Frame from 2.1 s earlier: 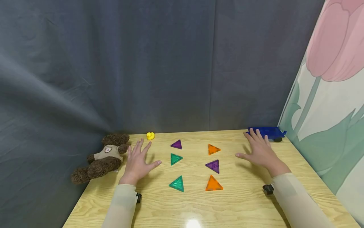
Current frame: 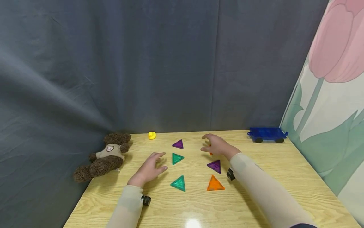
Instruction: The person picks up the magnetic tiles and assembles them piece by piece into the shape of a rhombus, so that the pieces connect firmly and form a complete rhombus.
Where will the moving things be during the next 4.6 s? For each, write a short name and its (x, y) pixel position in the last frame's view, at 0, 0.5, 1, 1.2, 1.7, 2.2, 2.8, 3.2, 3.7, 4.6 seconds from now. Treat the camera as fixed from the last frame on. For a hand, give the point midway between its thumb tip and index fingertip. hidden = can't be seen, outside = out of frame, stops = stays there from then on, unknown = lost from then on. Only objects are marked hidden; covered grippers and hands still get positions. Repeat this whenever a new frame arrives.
purple triangular magnetic tile: (179, 145) (179, 145) (179, 145) (179, 145) (178, 145) (179, 145) (185, 148) (189, 149) (192, 150) (192, 150)
green triangular magnetic tile: (177, 158) (177, 158) (177, 158) (177, 158) (169, 159) (168, 159) (168, 159) (171, 158) (174, 157) (174, 157)
left hand: (170, 160) (172, 161) (177, 164) (178, 166) (172, 166) (171, 166) (171, 166) (173, 165) stops
right hand: (206, 143) (199, 146) (193, 146) (191, 146) (187, 148) (186, 149) (192, 152) (195, 153) (198, 154) (197, 148)

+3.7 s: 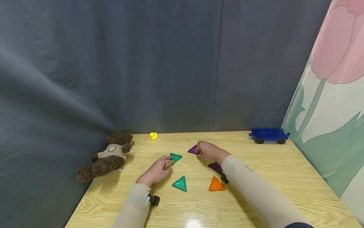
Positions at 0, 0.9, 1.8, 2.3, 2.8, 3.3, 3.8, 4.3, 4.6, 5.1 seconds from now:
purple triangular magnetic tile: (194, 151) (194, 150) (195, 151) (195, 150) (195, 150) (193, 149) (191, 148) (187, 148) (185, 149) (182, 150)
right hand: (200, 155) (198, 148) (199, 151) (199, 150) (200, 150) (199, 149) (196, 147) (192, 148) (190, 148) (187, 149)

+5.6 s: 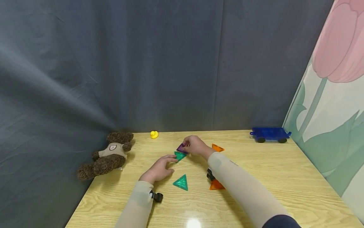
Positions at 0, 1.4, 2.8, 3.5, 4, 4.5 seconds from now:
purple triangular magnetic tile: (181, 149) (181, 150) (191, 149) stops
green triangular magnetic tile: (180, 156) (179, 156) (190, 156) (193, 156) stops
left hand: (181, 165) (180, 165) (185, 174) (190, 180) stops
right hand: (187, 148) (189, 154) (200, 153) (204, 153) stops

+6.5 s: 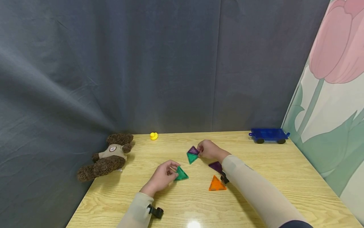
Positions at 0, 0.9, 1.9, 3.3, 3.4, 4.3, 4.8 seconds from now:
purple triangular magnetic tile: (193, 151) (191, 152) (187, 154) (184, 156) stops
green triangular magnetic tile: (192, 158) (189, 159) (185, 161) (181, 163) stops
green triangular magnetic tile: (180, 174) (173, 162) (172, 160) (176, 160) stops
left hand: (183, 170) (175, 159) (174, 158) (178, 158) stops
right hand: (203, 155) (200, 157) (196, 159) (193, 161) stops

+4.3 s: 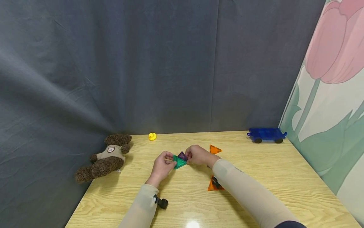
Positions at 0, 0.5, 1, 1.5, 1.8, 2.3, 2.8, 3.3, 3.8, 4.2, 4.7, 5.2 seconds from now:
purple triangular magnetic tile: (183, 156) (183, 156) (181, 158) (181, 159) (182, 159) (182, 159) (182, 160) (181, 160) (177, 162) (175, 163) stops
green triangular magnetic tile: (180, 163) (180, 163) (181, 164) (181, 164) (181, 164) (181, 165) (182, 165) (181, 165) (177, 167) (175, 168) stops
green triangular magnetic tile: (175, 160) (176, 160) (176, 160) (176, 161) (176, 161) (176, 161) (176, 161) (175, 161) (171, 163) (169, 164) stops
purple triangular magnetic tile: (209, 167) (209, 167) (209, 167) (209, 167) (209, 167) (209, 167) (209, 167) (209, 167) (217, 167) (217, 166) (223, 167) (225, 167)
left hand: (179, 159) (179, 159) (180, 160) (181, 159) (182, 159) (181, 160) (181, 161) (181, 161) (177, 162) (175, 164) stops
right hand: (191, 162) (191, 162) (190, 163) (190, 163) (190, 163) (191, 163) (198, 161) (210, 160) (215, 164) (217, 167) (225, 167) (228, 167)

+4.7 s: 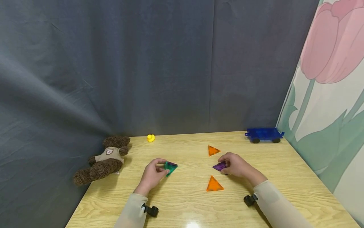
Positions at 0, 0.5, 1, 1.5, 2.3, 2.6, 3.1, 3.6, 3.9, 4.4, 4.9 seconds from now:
purple triangular magnetic tile: (220, 167) (222, 167) (223, 165) (226, 163) (232, 153) stops
left hand: (172, 166) (171, 166) (172, 167) (171, 166) (187, 166) (199, 173) (212, 184) (218, 188) (219, 189) (218, 189) (214, 187)
right hand: (223, 167) (226, 167) (227, 164) (231, 161) (237, 153) stops

